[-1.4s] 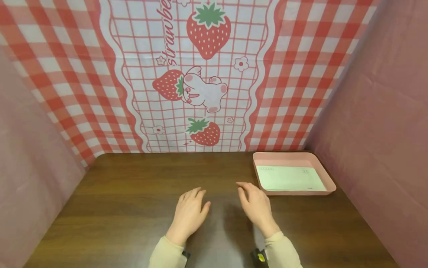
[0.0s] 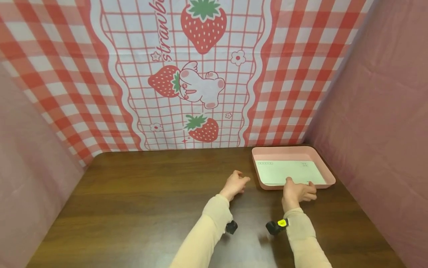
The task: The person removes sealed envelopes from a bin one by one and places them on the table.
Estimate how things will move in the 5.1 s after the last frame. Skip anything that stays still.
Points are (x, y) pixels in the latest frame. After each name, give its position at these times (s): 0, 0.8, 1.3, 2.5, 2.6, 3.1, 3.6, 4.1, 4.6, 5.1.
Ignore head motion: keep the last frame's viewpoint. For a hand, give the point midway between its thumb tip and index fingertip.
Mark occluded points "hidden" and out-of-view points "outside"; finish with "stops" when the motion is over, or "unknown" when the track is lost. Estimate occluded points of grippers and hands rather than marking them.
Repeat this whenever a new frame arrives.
pink plastic tray: (292, 167) (292, 167) (292, 167) (285, 173) (284, 174) (280, 176) (277, 181) (275, 186) (272, 192) (269, 199)
white envelope: (290, 172) (289, 171) (289, 172) (283, 178) (282, 178) (278, 181) (274, 187) (272, 191) (270, 197) (268, 206)
left hand: (250, 174) (261, 170) (263, 176) (256, 179) (255, 180) (250, 184) (246, 189) (242, 194) (239, 201) (235, 209)
right hand: (302, 181) (302, 184) (300, 184) (314, 188) (315, 189) (318, 191) (321, 189) (321, 192) (317, 195) (312, 193)

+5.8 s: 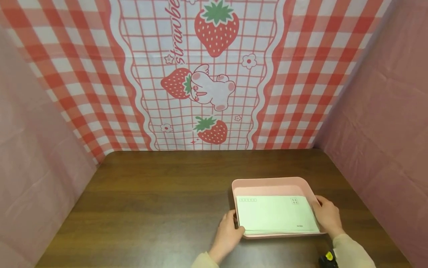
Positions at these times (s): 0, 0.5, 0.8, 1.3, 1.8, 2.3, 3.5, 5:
white envelope: (276, 213) (276, 213) (276, 213) (277, 213) (272, 199) (270, 195) (264, 207) (199, 166)
left hand: (242, 218) (246, 193) (250, 198) (251, 199) (249, 190) (249, 186) (237, 189) (178, 157)

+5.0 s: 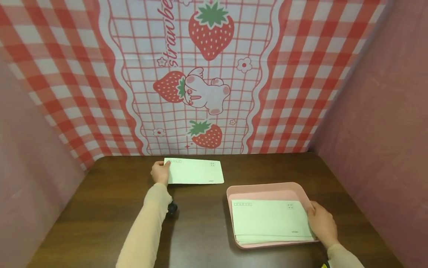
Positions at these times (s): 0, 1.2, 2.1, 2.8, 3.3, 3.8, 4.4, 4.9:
left hand: (172, 162) (176, 164) (205, 168) (247, 212) (247, 214) (246, 214) (246, 209) (248, 210)

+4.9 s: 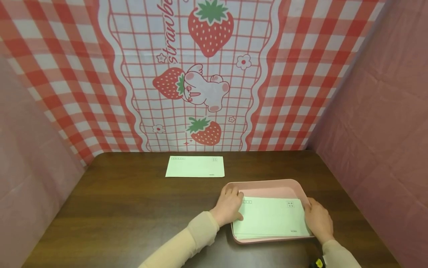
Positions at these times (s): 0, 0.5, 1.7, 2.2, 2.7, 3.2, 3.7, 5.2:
white envelope: (271, 216) (271, 216) (272, 211) (261, 197) (233, 183) (187, 172) (190, 187) (194, 191)
left hand: (246, 207) (250, 199) (256, 193) (240, 177) (206, 166) (162, 161) (166, 172) (170, 180)

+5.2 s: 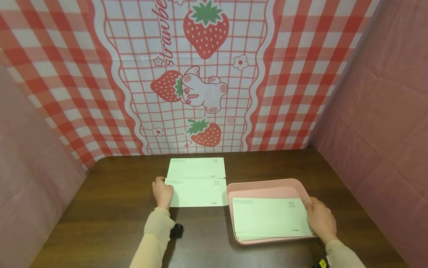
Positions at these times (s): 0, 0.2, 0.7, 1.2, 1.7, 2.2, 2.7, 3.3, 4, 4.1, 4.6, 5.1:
left hand: (170, 182) (170, 182) (170, 183) (169, 183) (181, 175) (251, 202) (250, 208) (250, 211) (250, 206) (250, 205) (251, 200) (252, 193)

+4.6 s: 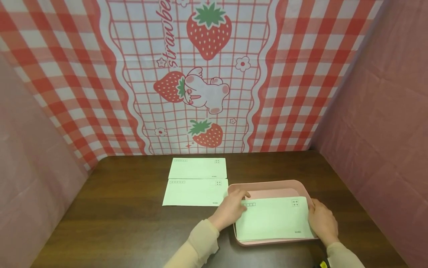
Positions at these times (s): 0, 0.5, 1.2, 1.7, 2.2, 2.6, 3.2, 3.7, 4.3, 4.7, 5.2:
white envelope: (274, 217) (273, 216) (273, 212) (271, 207) (242, 206) (218, 205) (190, 219) (193, 221) stops
left hand: (252, 201) (253, 194) (252, 197) (247, 193) (219, 187) (191, 187) (168, 197) (173, 200) stops

